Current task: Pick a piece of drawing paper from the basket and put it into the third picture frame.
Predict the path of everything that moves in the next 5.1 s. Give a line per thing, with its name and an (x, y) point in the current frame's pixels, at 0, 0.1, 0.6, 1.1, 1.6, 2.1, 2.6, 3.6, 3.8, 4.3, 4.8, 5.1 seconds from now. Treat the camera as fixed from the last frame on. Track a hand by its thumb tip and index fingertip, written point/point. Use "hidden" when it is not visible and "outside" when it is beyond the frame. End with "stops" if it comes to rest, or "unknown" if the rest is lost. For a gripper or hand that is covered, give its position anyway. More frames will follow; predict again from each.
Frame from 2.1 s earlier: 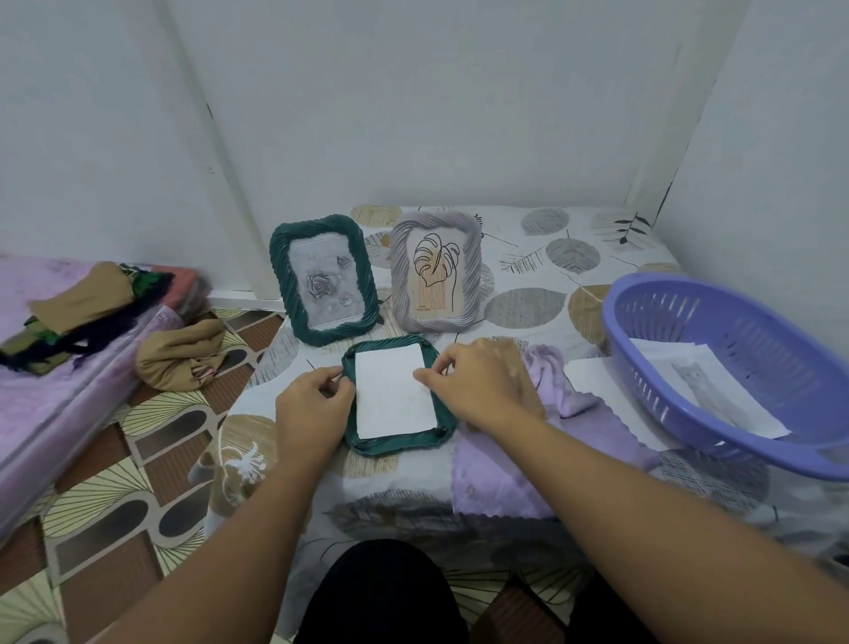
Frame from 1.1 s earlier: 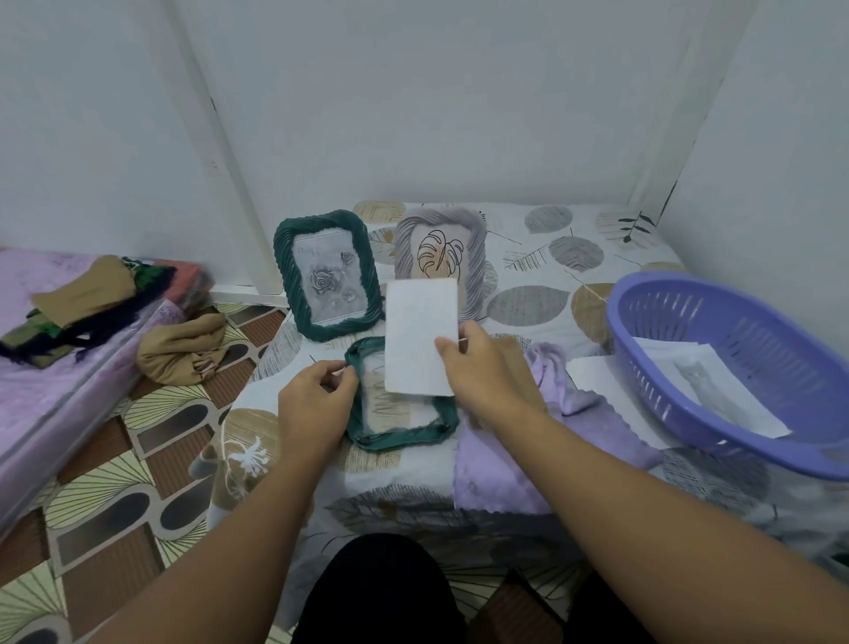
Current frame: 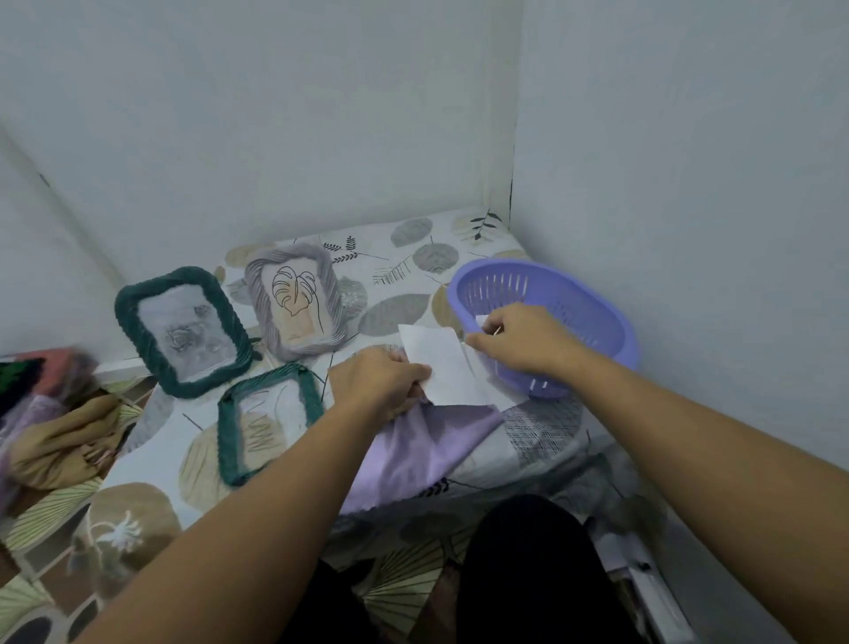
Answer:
white paper sheet: (442, 365) (456, 365) (473, 384) (467, 380) stops
drawing paper with zigzag sketch: (526, 346) (526, 346) (526, 346) (526, 346) (526, 346) (518, 346) (525, 326) (250, 365) (224, 380) (227, 414) (225, 423) (224, 427)
left hand: (425, 377)/(417, 386) (439, 372)/(433, 377) (462, 380)/(446, 382) (462, 312)/(452, 335) (463, 328)/(451, 337) (464, 325)/(454, 339) (468, 314)/(447, 320) (236, 343)/(232, 363) (232, 377)/(230, 386) (246, 406)/(237, 410) (249, 419)/(232, 409) (239, 425)/(236, 417)
right hand: (467, 336)/(493, 351) (469, 320)/(496, 340) (459, 349)/(476, 360) (527, 332)/(538, 319) (532, 378)/(554, 333) (528, 383)/(551, 344) (533, 313)/(551, 325) (300, 356)/(304, 354) (279, 375)/(284, 381) (285, 406)/(298, 393) (289, 416)/(301, 395) (289, 415)/(294, 385)

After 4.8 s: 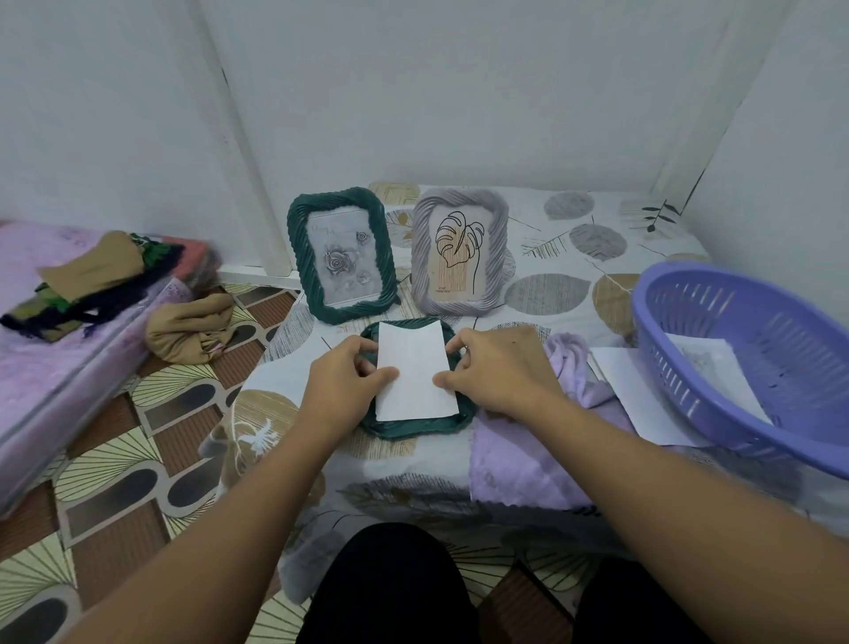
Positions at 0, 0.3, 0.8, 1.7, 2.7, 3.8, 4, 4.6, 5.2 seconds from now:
drawing paper with zigzag sketch: (415, 370) (414, 375) (416, 374) (425, 392) (425, 392) hidden hidden hidden hidden
brown cardboard back panel: (523, 359) (523, 359) (523, 359) (515, 373) (424, 333) (414, 368) stops
left hand: (394, 364)/(379, 349) (384, 367)/(380, 358) (381, 369)/(385, 365) (352, 354)/(360, 359) (393, 331)/(395, 348) (392, 361)/(373, 376) (393, 364)/(374, 379) (392, 368)/(371, 372) (388, 372)/(378, 370)
right hand: (436, 374)/(449, 355) (434, 373)/(440, 341) (432, 369)/(438, 343) (489, 367)/(542, 342) (394, 314)/(429, 299) (438, 362)/(443, 360) (439, 361)/(443, 359) (435, 370)/(440, 353) (438, 376)/(442, 366)

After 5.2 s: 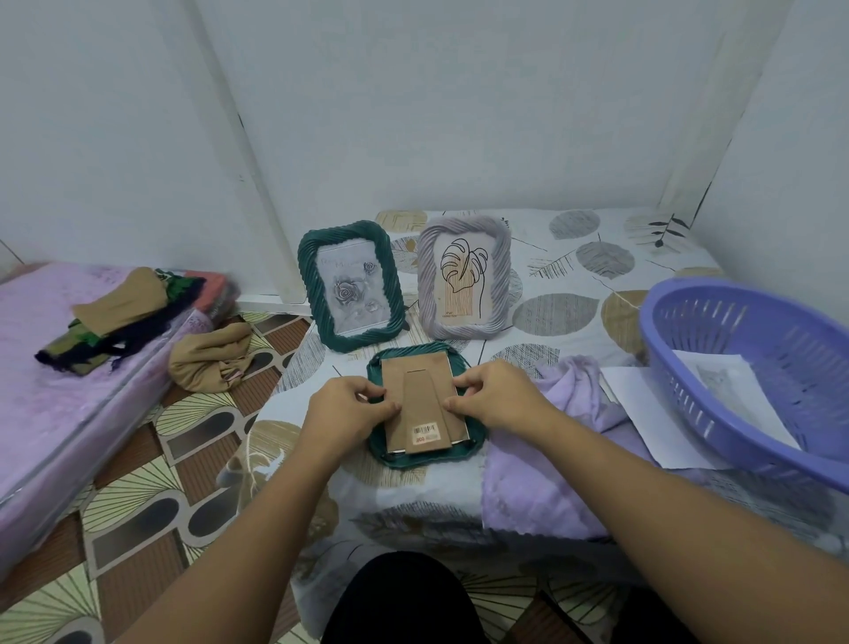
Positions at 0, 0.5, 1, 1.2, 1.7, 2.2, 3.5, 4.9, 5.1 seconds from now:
left hand: (397, 398)/(387, 397) (384, 369)/(371, 362) (385, 367)/(371, 353) (384, 367)/(375, 356) (384, 367)/(375, 356) (384, 367)/(377, 357) (384, 367)/(376, 355) (385, 374)/(379, 374) (396, 437)/(382, 439)
right hand: (447, 401)/(451, 390) (440, 362)/(453, 344) (437, 365)/(452, 341) (439, 365)/(453, 340) (441, 367)/(454, 347) (433, 371)/(448, 351) (434, 369)/(439, 361) (423, 413)/(426, 381) (423, 413)/(426, 382)

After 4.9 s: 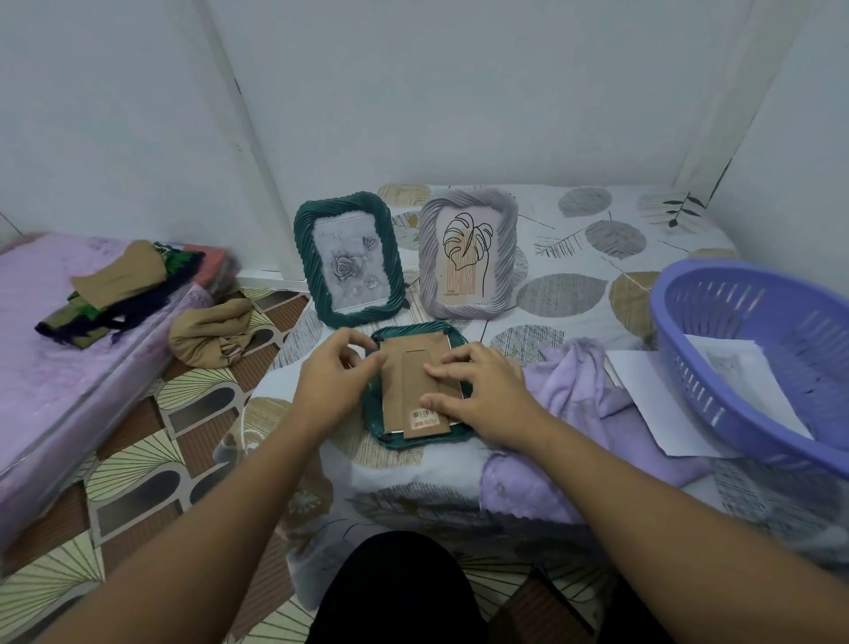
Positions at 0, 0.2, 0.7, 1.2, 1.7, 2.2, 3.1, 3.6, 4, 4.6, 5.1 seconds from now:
green picture frame: (419, 384) (419, 384) (419, 384) (419, 384) (419, 384) (419, 384) (419, 384) (419, 384) (424, 385) (416, 359) (399, 350)
brown cardboard back panel: (419, 382) (418, 383) (419, 384) (419, 384) (420, 383) (421, 383) (420, 383) (421, 383) (422, 382) (418, 330) hidden
left hand: (383, 353)/(377, 353) (393, 417)/(379, 419) (396, 433)/(380, 440) (393, 420)/(377, 436) (409, 377)/(404, 370) (419, 385)/(411, 362) (418, 384)/(411, 363) (418, 384)/(410, 364) (419, 383)/(410, 362) (457, 339)/(422, 366) (362, 310)/(366, 327)
right hand: (421, 394)/(425, 361) (421, 394)/(425, 362) (422, 394)/(425, 362) (421, 395)/(424, 363) (420, 395)/(424, 364) (446, 403)/(438, 383) (459, 422)/(459, 409) (464, 399)/(457, 392) (454, 348)/(466, 337) (528, 287)/(483, 317) (457, 337)/(436, 354)

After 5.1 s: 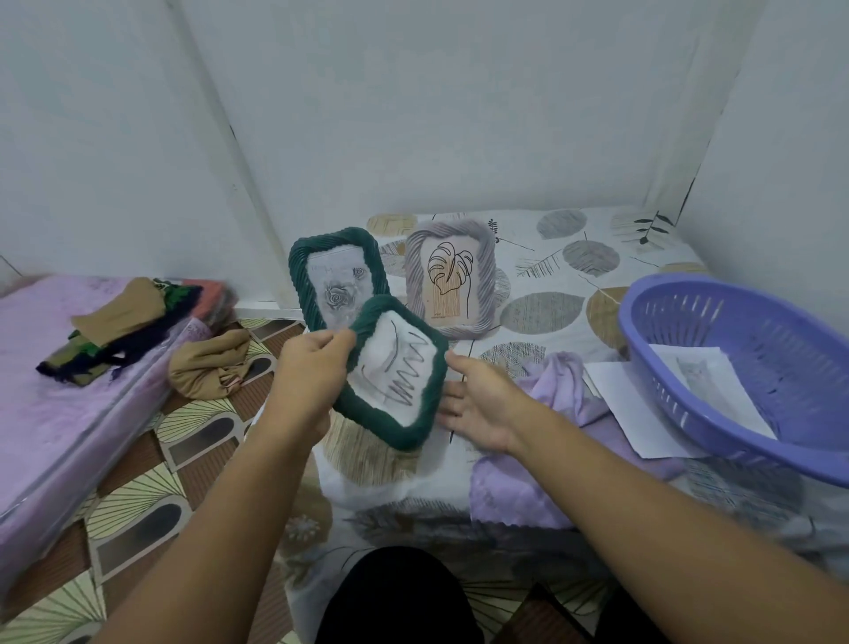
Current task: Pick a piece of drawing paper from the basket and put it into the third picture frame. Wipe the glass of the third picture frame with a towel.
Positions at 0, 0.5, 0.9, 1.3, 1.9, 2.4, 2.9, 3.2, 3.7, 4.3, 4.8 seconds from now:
green picture frame: (390, 372) (433, 383) (438, 395) (441, 406) stops
drawing paper with zigzag sketch: (394, 368) (433, 378) (438, 391) (439, 401) (412, 414) stops
lilac towel: (541, 449) (541, 449) (541, 449) (541, 449) (552, 462) (484, 420) (482, 423) (483, 424) (487, 420) stops
left hand: (353, 337)/(357, 353) (387, 376)/(391, 386) (399, 384)/(391, 396) (396, 387)/(384, 388) (399, 387)/(386, 379) (395, 387)/(388, 377) (390, 392)/(393, 371) (401, 428)/(391, 381) (407, 444)/(393, 385) stops
right hand: (444, 357)/(425, 375) (464, 351)/(452, 350) (462, 367)/(478, 384) (466, 362)/(486, 383) (504, 432)/(505, 425) (439, 346)/(442, 346) (429, 389)/(424, 387) (430, 377)/(432, 379) (422, 392)/(421, 380) (421, 390)/(419, 386) (425, 374)/(424, 373)

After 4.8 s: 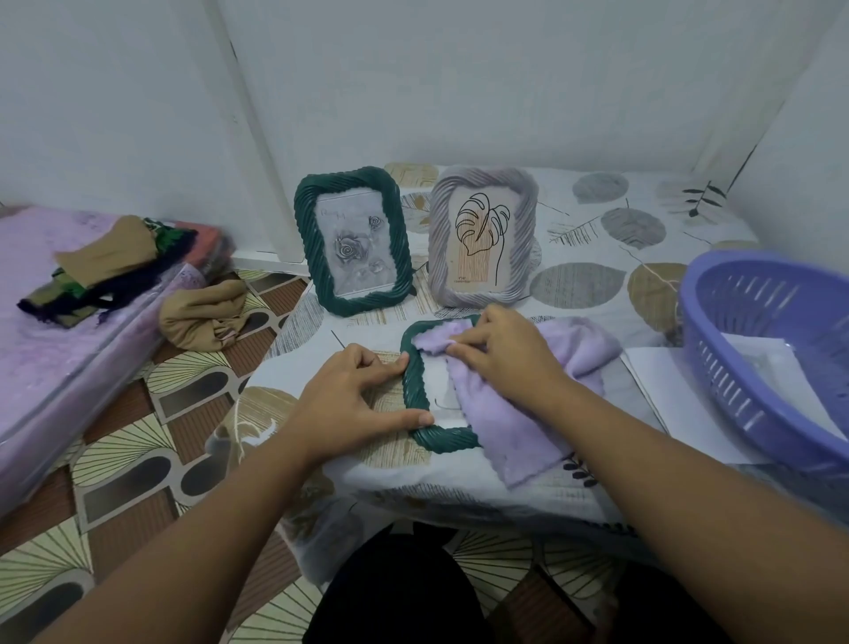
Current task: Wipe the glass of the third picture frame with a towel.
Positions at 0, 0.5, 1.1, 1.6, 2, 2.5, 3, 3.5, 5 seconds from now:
lilac towel: (517, 401) (517, 403) (517, 403) (537, 405) (525, 407) (535, 428) (532, 399) (523, 414) (564, 438)
right hand: (446, 344)/(443, 342) (434, 365)/(429, 363) (435, 355)/(433, 356) (464, 347)/(461, 345) (455, 342)/(453, 346) (456, 384)/(447, 381) (469, 335)/(466, 332) (456, 362)/(457, 369) (486, 374)/(475, 367)

